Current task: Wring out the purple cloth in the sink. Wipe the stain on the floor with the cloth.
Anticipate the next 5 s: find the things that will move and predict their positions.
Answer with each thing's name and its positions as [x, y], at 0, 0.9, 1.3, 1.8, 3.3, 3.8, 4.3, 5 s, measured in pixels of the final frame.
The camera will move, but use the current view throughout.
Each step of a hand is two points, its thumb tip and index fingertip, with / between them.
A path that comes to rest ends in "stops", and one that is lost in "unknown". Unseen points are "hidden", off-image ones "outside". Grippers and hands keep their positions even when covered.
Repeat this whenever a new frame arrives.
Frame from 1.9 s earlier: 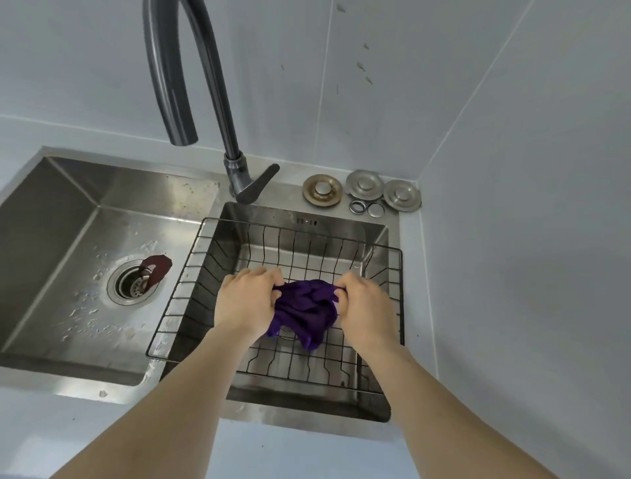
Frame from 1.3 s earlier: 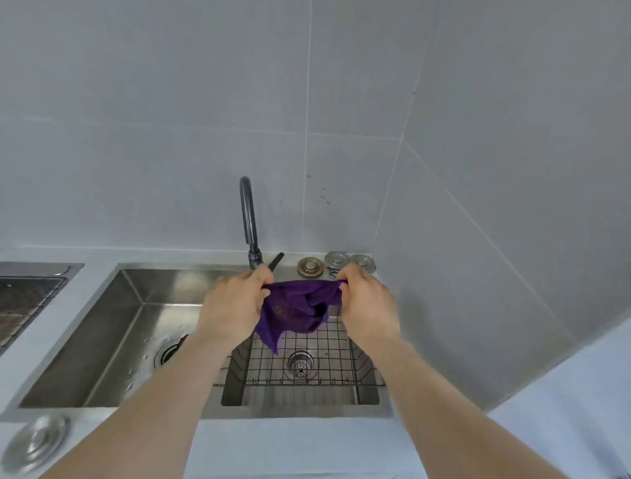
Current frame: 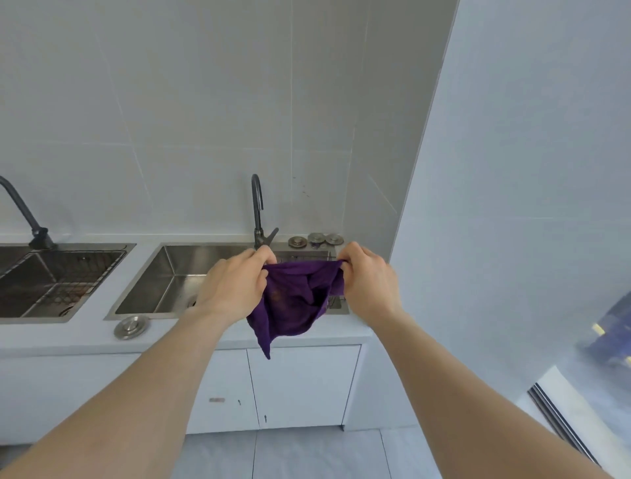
purple cloth: [296, 297] [289, 470] outside outside outside outside outside outside
left hand: [262, 268]/[271, 266] [262, 455]/[270, 451] outside outside outside stops
right hand: [351, 259]/[344, 261] [336, 463]/[327, 457] outside outside outside outside outside outside

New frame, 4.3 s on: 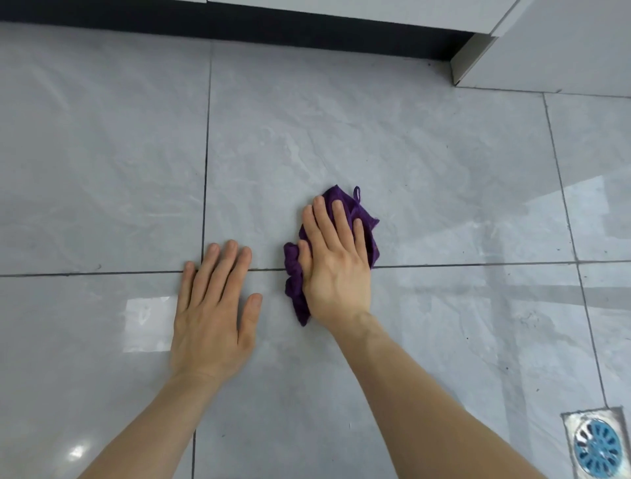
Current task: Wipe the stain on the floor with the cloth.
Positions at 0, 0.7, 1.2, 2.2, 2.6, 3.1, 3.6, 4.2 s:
purple cloth: [331, 242] [388, 307] [365, 289] [360, 315] [374, 273] [351, 243] [365, 278] [322, 318]
right hand: [306, 238]/[312, 208] [373, 302]/[378, 274] [346, 278]/[372, 249] [316, 322]/[364, 284] [334, 279]/[367, 246] [304, 258]/[344, 216] [338, 297]/[351, 254] [286, 341]/[305, 294]

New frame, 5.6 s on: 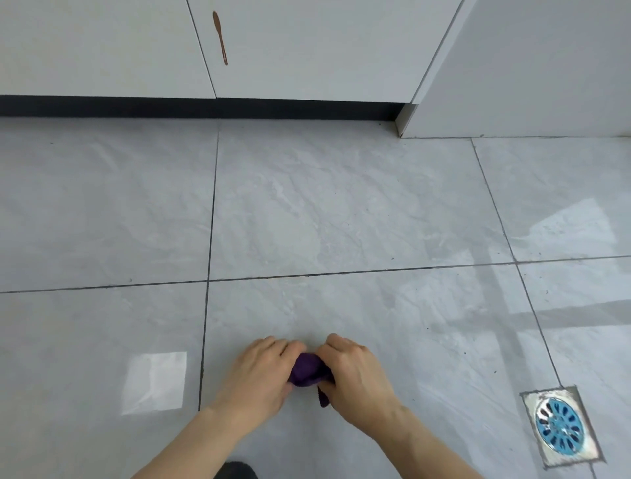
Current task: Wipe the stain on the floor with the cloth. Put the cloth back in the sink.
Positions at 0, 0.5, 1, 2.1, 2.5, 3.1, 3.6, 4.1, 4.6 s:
purple cloth: [310, 370] [330, 305] hidden hidden hidden hidden hidden hidden hidden
left hand: [288, 397]/[301, 365] [314, 325]/[317, 286] unknown
right hand: [332, 388]/[320, 375] [345, 326]/[357, 302] unknown

